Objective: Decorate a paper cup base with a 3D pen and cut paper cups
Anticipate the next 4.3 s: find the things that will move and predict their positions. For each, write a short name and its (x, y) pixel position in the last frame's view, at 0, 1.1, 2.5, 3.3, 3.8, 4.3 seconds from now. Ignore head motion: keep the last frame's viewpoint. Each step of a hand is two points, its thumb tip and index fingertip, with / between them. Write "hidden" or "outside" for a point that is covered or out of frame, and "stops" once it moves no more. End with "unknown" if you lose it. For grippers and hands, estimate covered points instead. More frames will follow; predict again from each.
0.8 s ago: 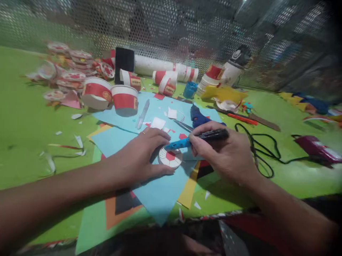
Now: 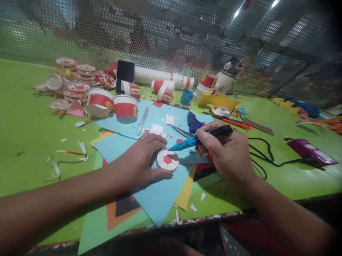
black pen with blue tip: (200, 138) (195, 141) (192, 143) (191, 148) (200, 143) (195, 146)
right hand: (195, 131)/(199, 137) (191, 135)/(194, 141) (186, 139)/(189, 144) (184, 147)/(185, 151) (191, 139)/(195, 145) (192, 144)/(191, 147)

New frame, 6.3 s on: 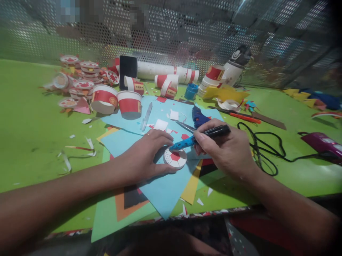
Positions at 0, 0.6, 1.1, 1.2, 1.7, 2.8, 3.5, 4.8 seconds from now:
right hand: (194, 134)/(197, 138) (193, 135)/(195, 141) (192, 140)/(195, 145) (192, 139)/(195, 143) (198, 133)/(203, 139) (190, 138)/(197, 145) (195, 134)/(203, 143) (191, 137)/(203, 149)

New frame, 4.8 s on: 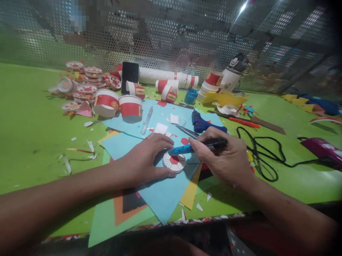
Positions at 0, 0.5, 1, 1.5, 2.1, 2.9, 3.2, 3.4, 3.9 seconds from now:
black pen with blue tip: (197, 147) (197, 146) (202, 146) (197, 148) (223, 136) (233, 78) (212, 77) (205, 77) (198, 81)
right hand: (189, 141)/(201, 153) (192, 139)/(201, 152) (196, 140)/(201, 149) (192, 144)/(198, 152) (222, 124)/(225, 139) (233, 73)/(228, 76) (210, 70)/(212, 70) (204, 72)/(208, 70) (193, 81)/(195, 80)

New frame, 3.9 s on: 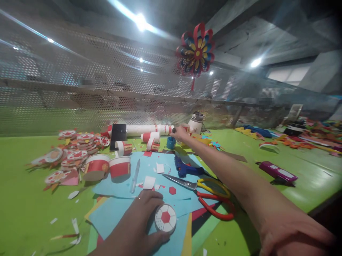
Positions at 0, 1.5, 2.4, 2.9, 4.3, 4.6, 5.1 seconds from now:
black pen with blue tip: (174, 132) (177, 132) (183, 136) (189, 133) (187, 187) (185, 189) (183, 191)
right hand: (170, 133)/(172, 131) (173, 133)/(173, 132) (184, 135)/(183, 134) (190, 127)/(187, 128) (184, 181)/(185, 183) (182, 183)/(184, 186) (180, 186)/(183, 189)

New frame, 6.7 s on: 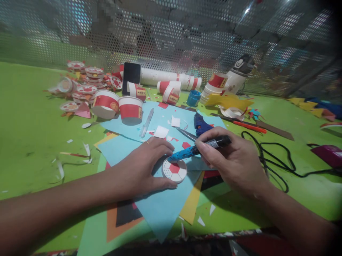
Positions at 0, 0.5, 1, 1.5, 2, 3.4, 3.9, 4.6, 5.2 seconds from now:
black pen with blue tip: (198, 149) (199, 152) (209, 150) (212, 150) (206, 153) (199, 157) (213, 157) (206, 153) (203, 155)
right hand: (198, 144)/(199, 147) (197, 148)/(199, 153) (205, 145)/(209, 149) (207, 143)/(211, 150) (203, 146)/(205, 151) (195, 156)/(196, 158) (204, 153)/(208, 156) (202, 146)/(205, 151) (199, 150)/(202, 153)

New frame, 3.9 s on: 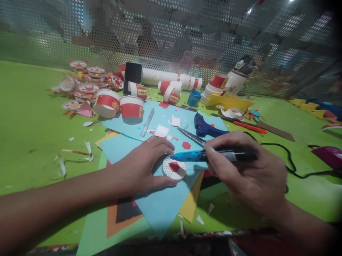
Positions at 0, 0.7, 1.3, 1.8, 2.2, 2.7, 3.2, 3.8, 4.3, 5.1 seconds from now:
black pen with blue tip: (213, 155) (206, 152) (203, 154) (202, 155) (201, 154) (200, 157) (212, 154) (203, 155) (201, 155) (206, 149)
right hand: (203, 151)/(207, 155) (202, 145)/(205, 150) (199, 148)/(201, 152) (197, 151)/(199, 154) (197, 151)/(199, 155) (197, 155)/(197, 158) (206, 149)/(207, 153) (199, 150)/(201, 154) (197, 152)/(199, 155) (201, 142)/(205, 147)

